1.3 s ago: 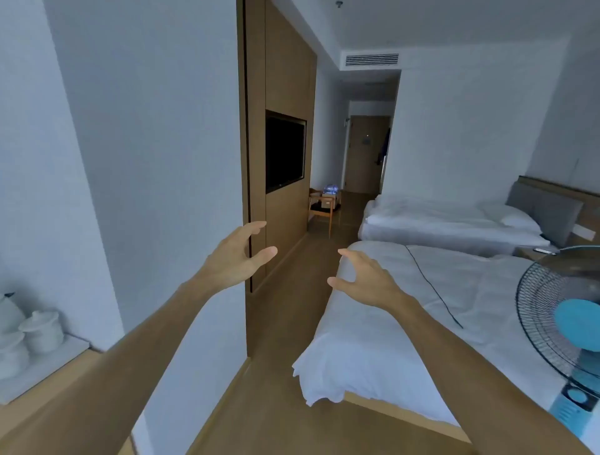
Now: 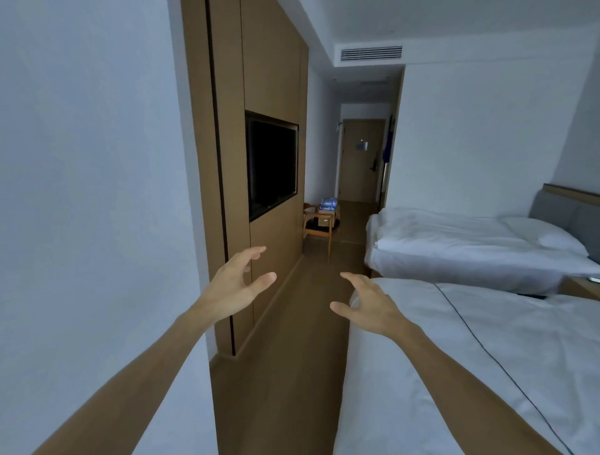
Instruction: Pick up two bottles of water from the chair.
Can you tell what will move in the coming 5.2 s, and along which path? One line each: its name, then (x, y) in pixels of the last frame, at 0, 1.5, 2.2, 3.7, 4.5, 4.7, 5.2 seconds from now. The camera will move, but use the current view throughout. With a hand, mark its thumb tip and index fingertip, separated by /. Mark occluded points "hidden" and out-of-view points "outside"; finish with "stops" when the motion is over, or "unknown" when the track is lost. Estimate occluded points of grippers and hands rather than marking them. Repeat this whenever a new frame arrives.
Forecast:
left hand: (274, 272)/(266, 245) (307, 191)/(304, 184) (309, 183)/(307, 178) (329, 179)/(328, 176) (330, 181)/(328, 180) (328, 183)/(326, 181) (322, 192)/(321, 193)
right hand: (331, 302)/(341, 271) (326, 208)/(332, 200) (325, 197)/(331, 191) (339, 188)/(342, 184) (336, 189)/(337, 188) (334, 192)/(335, 190) (330, 196)/(330, 196)

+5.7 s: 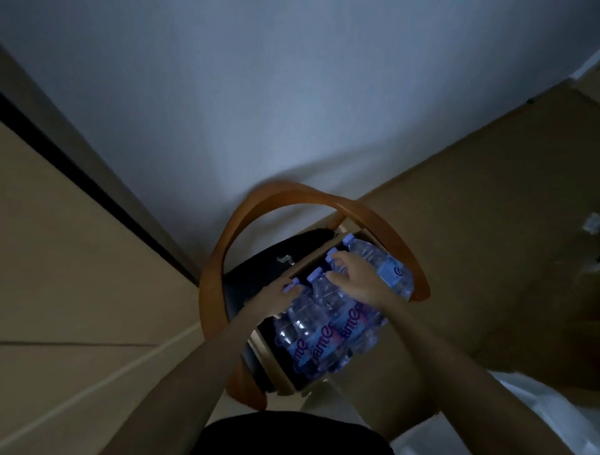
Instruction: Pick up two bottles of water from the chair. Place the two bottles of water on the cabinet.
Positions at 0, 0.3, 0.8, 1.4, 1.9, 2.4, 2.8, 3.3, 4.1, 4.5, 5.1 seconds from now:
clear Ganten water bottle: (313, 326) (314, 338) (317, 352) (251, 402) outside hidden hidden hidden hidden hidden hidden
clear Ganten water bottle: (341, 308) (344, 310) (343, 314) (294, 336) outside hidden hidden hidden hidden hidden hidden
left hand: (302, 286)/(295, 287) (296, 294)/(289, 307) (280, 314)/(274, 328) (195, 374)/(191, 387) unknown
right hand: (328, 273)/(332, 256) (327, 268)/(324, 256) (300, 291)/(315, 283) (256, 287)/(267, 281) outside unknown

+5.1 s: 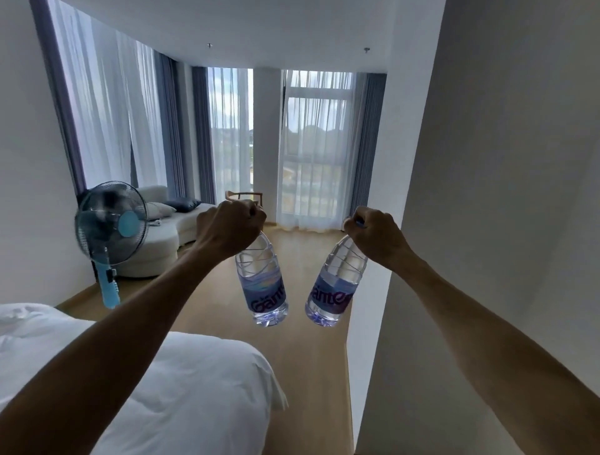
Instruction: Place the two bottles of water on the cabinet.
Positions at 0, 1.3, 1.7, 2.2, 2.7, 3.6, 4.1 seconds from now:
clear Ganten water bottle: (261, 280) (275, 205) (287, 196) (301, 186) (315, 182) (354, 183) (375, 189)
clear Ganten water bottle: (337, 281) (306, 208) (314, 201) (321, 191) (332, 186) (366, 188) (382, 192)
left hand: (259, 206)/(252, 225) (275, 171)/(272, 179) (288, 168)/(285, 174) (303, 163)/(300, 169) (315, 162)/(312, 167) (356, 171)/(352, 173) (382, 184)/(379, 186)
right hand: (347, 218)/(353, 232) (308, 177)/(310, 182) (316, 174)/(318, 179) (324, 169)/(326, 173) (334, 169)/(335, 171) (372, 177)/(373, 178) (394, 189)/(392, 189)

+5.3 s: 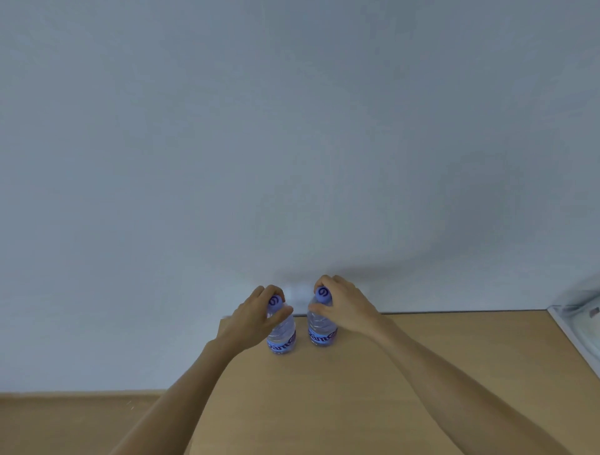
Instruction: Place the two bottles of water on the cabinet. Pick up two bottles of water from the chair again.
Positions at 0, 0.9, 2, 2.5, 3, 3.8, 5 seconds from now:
clear Ganten water bottle: (279, 326) (271, 307) (251, 343) hidden hidden hidden hidden
clear Ganten water bottle: (322, 319) (301, 308) (288, 347) hidden hidden hidden hidden
left hand: (287, 308)/(280, 303) (269, 300)/(272, 283) (417, 218)/(430, 193) unknown
right hand: (311, 305)/(318, 295) (297, 292)/(299, 285) (494, 307)/(501, 291) unknown

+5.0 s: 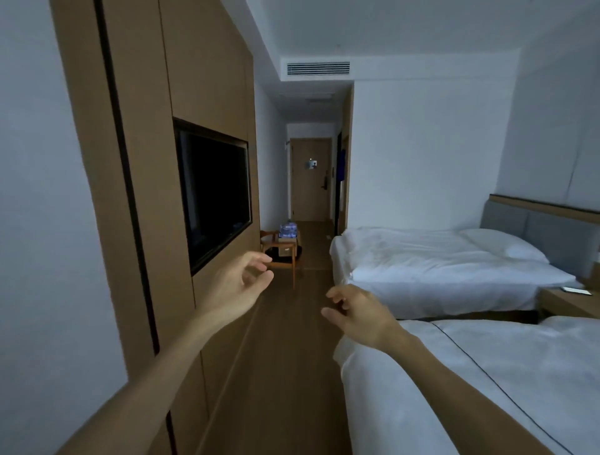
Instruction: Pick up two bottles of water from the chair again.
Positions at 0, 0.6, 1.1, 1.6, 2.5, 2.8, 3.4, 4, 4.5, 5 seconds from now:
left hand: (271, 272)/(274, 260) (291, 224)/(293, 219) (290, 210)/(290, 205) (287, 200)/(287, 197) (294, 199)/(295, 197) (293, 198)/(293, 197) (296, 199)/(296, 198) (290, 204)/(291, 203) (282, 216)/(282, 216) (282, 224)/(281, 226)
right hand: (321, 308)/(325, 295) (318, 247)/(320, 243) (312, 225)/(313, 222) (305, 213)/(306, 212) (307, 207)/(307, 205) (304, 205)/(305, 204) (305, 201)/(306, 203) (300, 206)/(300, 206) (292, 213)/(292, 214) (284, 220)/(283, 222)

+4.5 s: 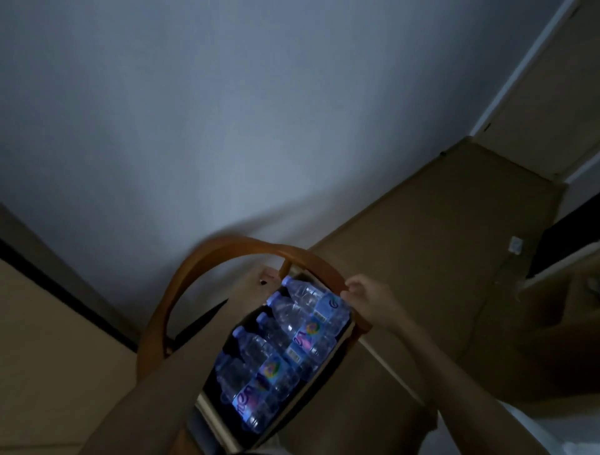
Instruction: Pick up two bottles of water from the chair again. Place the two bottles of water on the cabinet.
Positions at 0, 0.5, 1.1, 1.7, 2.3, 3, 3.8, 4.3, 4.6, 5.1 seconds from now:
clear Ganten water bottle: (300, 326) (304, 324) (308, 344) (323, 345) (246, 433) hidden hidden hidden hidden hidden
clear Ganten water bottle: (317, 300) (318, 302) (316, 310) (319, 310) (247, 345) hidden hidden hidden hidden hidden
left hand: (277, 279)/(279, 278) (282, 291)/(278, 291) (271, 319)/(269, 332) (285, 328)/(286, 336) (174, 454)/outside unknown
right hand: (345, 295)/(348, 286) (308, 278)/(308, 274) (284, 283)/(286, 284) (286, 290)/(292, 284) (198, 318)/(207, 306) unknown

